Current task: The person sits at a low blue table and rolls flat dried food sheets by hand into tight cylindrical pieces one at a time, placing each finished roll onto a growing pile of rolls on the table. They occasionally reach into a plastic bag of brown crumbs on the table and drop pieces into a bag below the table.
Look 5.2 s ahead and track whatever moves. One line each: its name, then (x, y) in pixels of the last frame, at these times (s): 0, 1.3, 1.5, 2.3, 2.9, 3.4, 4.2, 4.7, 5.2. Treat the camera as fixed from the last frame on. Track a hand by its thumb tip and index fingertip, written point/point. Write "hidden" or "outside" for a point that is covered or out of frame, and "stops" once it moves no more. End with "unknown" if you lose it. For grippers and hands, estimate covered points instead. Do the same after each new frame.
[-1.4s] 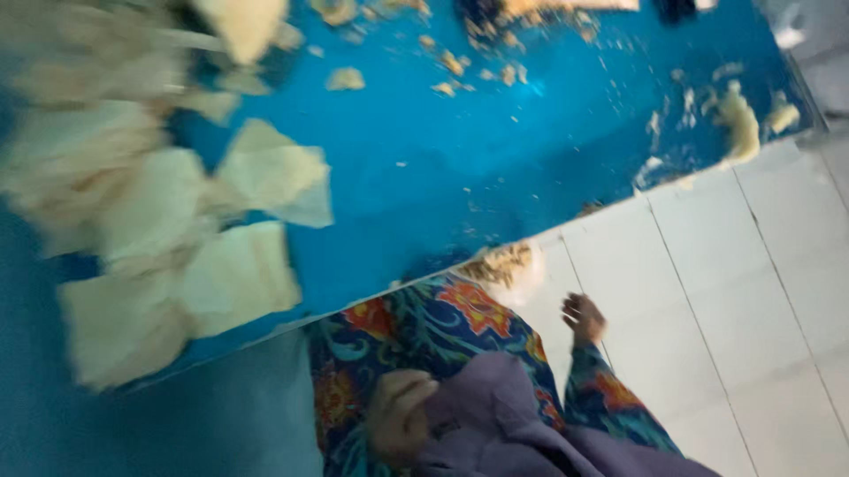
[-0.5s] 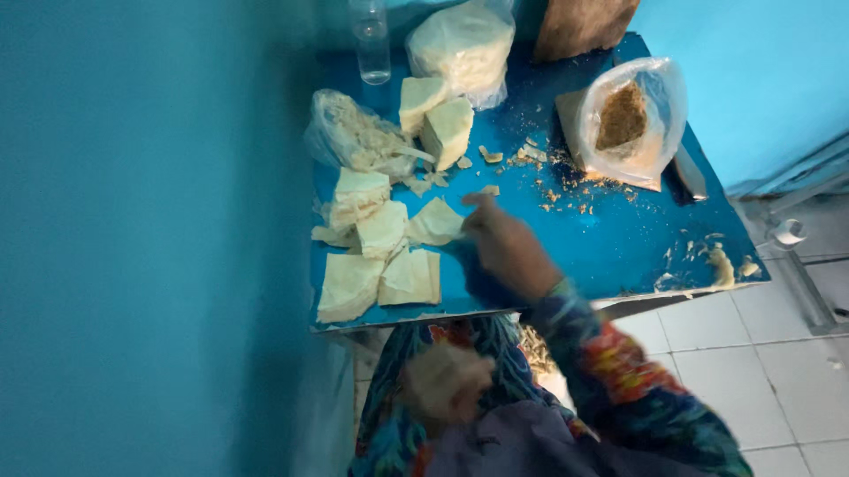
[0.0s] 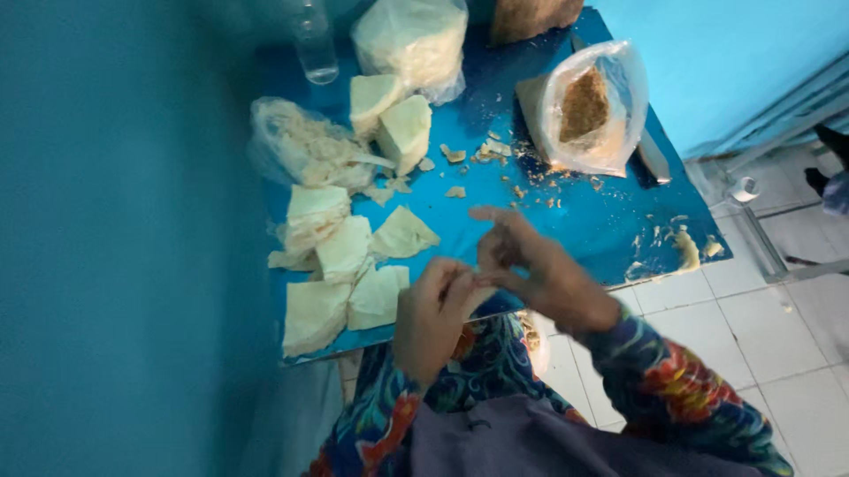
thin pale wrapper sheet: (478, 294) (490, 213) (526, 287) (490, 305) (485, 281) (476, 290) (498, 319) (489, 318) (500, 308)
left hand: (468, 281)/(462, 271) (474, 258)/(460, 223) (505, 270)/(484, 214) (469, 319)/(454, 292) (486, 335)/(465, 298) (470, 343)/(461, 304) (497, 330)/(489, 324) (501, 305)/(486, 316) (481, 300)/(484, 296)
right hand: (480, 286)/(469, 220) (523, 216)/(512, 177) (510, 260)/(496, 216) (506, 260)/(491, 207) (514, 302)/(510, 261) (673, 305)/(643, 264) (519, 354)/(517, 291) (497, 336)/(509, 258) (518, 306)/(517, 246)

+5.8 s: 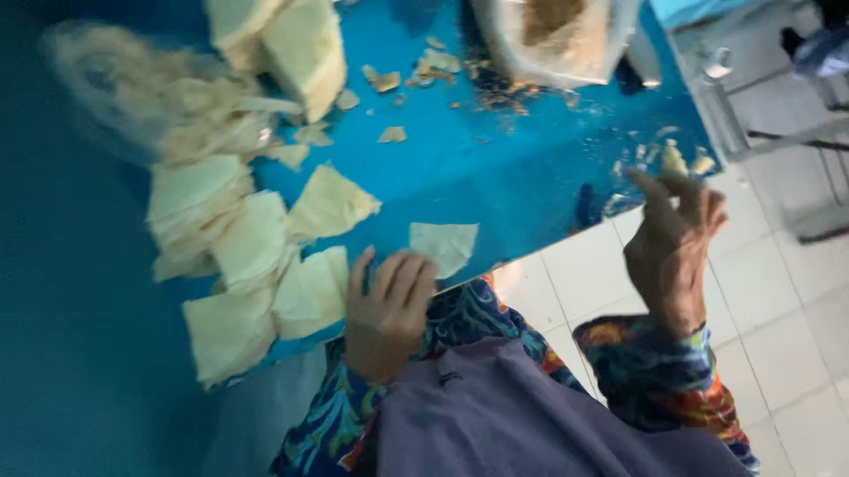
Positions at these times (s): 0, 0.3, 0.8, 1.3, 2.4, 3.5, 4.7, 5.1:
left hand: (431, 283)/(431, 265) (422, 290)/(426, 270) (428, 286)/(431, 270) (432, 289)/(435, 266) (422, 288)/(425, 270) (434, 294)/(435, 276) (449, 282)/(449, 261) (441, 264)/(441, 257)
right hand: (653, 216)/(628, 185) (696, 234)/(671, 190) (546, 235)/(491, 230) (487, 229)/(451, 210) outside (495, 265)/(457, 246) (480, 281)/(452, 225) (464, 252)/(428, 184)

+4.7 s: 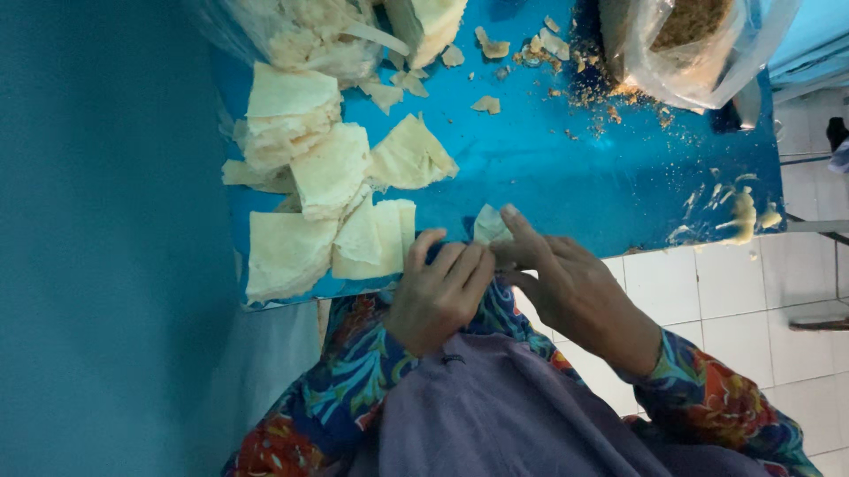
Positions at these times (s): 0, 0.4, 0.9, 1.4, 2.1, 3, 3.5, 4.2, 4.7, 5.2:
thin pale wrapper sheet: (492, 231) (485, 226) (488, 225) (485, 220) (490, 214) (619, 186) stops
torn pale wrapper sheet: (410, 155) (410, 155) (410, 155) (410, 155) (410, 155) (462, 151) (430, 73) (386, 65) stops
thin pale wrapper sheet: hidden hidden hidden hidden hidden hidden (424, 163) (465, 175) (493, 203) (488, 215)
thin pale wrapper sheet: hidden hidden hidden hidden hidden hidden hidden hidden (458, 204) (412, 137)
left hand: (480, 270)/(487, 249) (477, 251)/(480, 244) (480, 241)/(477, 237) (468, 249)/(472, 234) (474, 212)/(438, 161) (448, 130)/(449, 145) (432, 91)/(421, 68) (479, 189)/(465, 182) (447, 189)/(444, 185) (432, 201)/(436, 170)
right hand: (512, 276)/(508, 213) (502, 244)/(490, 168) (500, 245)/(490, 172) (506, 241)/(496, 195) (542, 248)/(509, 183) (478, 209)/(547, 71) (476, 170)/(492, 101) (491, 198)/(518, 123) (520, 193)/(518, 158) (524, 229)/(514, 195)

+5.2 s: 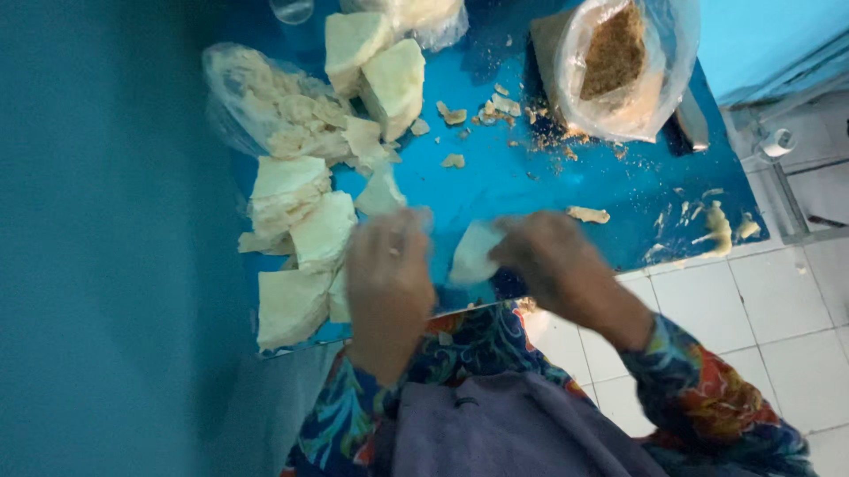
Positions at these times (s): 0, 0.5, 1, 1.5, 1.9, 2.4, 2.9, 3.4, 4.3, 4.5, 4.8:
thin pale wrapper sheet: (475, 253) (487, 274) (487, 274) (487, 274) (487, 274) (487, 274) (487, 274) (487, 274) (490, 267) (488, 265) (482, 265)
left hand: (424, 246)/(423, 218) (479, 322)/(474, 295) (472, 321)/(478, 299) (475, 318)/(485, 295) (470, 312)/(465, 298) (467, 301)/(455, 291) (461, 310)/(466, 294) (468, 305)/(466, 296) (489, 315)/(492, 283) (484, 311)/(491, 281) (484, 293)/(484, 275)
right hand: (514, 263)/(497, 233) (739, 288)/(707, 237) (590, 280)/(535, 260) (539, 272)/(495, 251) (646, 175)/(618, 158) (587, 61)/(605, 14) (584, 170)/(582, 133) (544, 288)/(511, 271) (531, 297)/(522, 254) (528, 308)/(514, 255) (510, 283)/(476, 242)

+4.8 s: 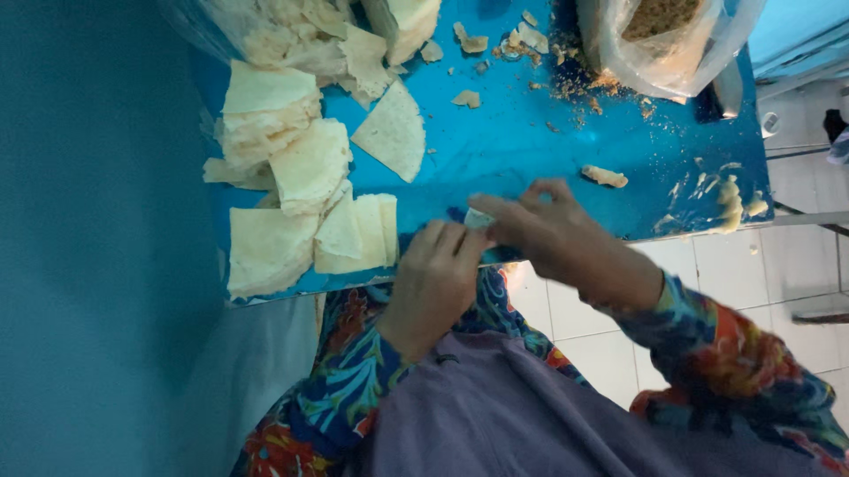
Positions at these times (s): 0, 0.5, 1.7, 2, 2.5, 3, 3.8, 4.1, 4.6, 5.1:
thin pale wrapper sheet: (480, 223) (481, 215) (495, 228) (494, 227) (491, 225) (483, 218) (483, 217) (480, 214) (481, 218) (465, 197)
thin pale wrapper sheet: (393, 133) (393, 133) (393, 133) (393, 133) (393, 133) (393, 133) (393, 133) (393, 133) (393, 133) (400, 113)
left hand: (475, 252)/(478, 234) (478, 252)/(482, 231) (475, 266)/(485, 244) (474, 265)/(485, 245) (474, 265)/(485, 246) (481, 239)/(475, 233) (472, 230)/(470, 226) (462, 242)/(467, 229) (467, 258)/(461, 228) (409, 163)/(385, 143)
right hand: (502, 244)/(474, 198) (509, 246)/(492, 203) (537, 238)/(538, 194) (526, 243)/(524, 193) (513, 243)/(508, 198) (501, 241)/(479, 176) (500, 227)/(486, 165) (502, 237)/(490, 193) (518, 246)/(497, 212) (488, 215)/(484, 150)

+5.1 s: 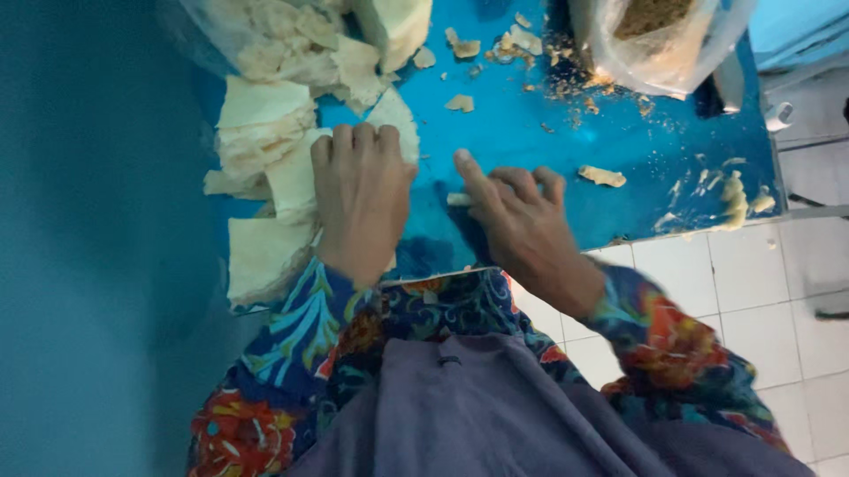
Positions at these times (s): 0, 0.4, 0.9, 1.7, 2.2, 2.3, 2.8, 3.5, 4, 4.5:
thin pale wrapper sheet: (464, 200) (590, 180) (604, 173) stops
thin pale wrapper sheet: (395, 119) (388, 108) (497, 241) (496, 258) (505, 258) (495, 260) (491, 233) (569, 194) (521, 143) (498, 208)
thin pale wrapper sheet: hidden hidden hidden hidden hidden hidden hidden (435, 215) (357, 103) (354, 128)
left hand: (408, 168)/(385, 149) (374, 121)/(367, 119) (489, 209)/(481, 237) (477, 240)/(481, 243) (485, 237)/(486, 229) (483, 231)/(481, 220) (490, 241)/(483, 236) (415, 198)/(412, 194) (441, 152)/(426, 93) (488, 181)/(477, 186)
right hand: (489, 217)/(482, 153) (607, 192)/(616, 149) (517, 222)/(529, 143) (507, 235)/(502, 186) (517, 233)/(512, 187) (512, 238)/(513, 185) (508, 239)/(526, 167) (584, 206)/(623, 120) (533, 155)/(539, 68) (519, 211)/(520, 129)

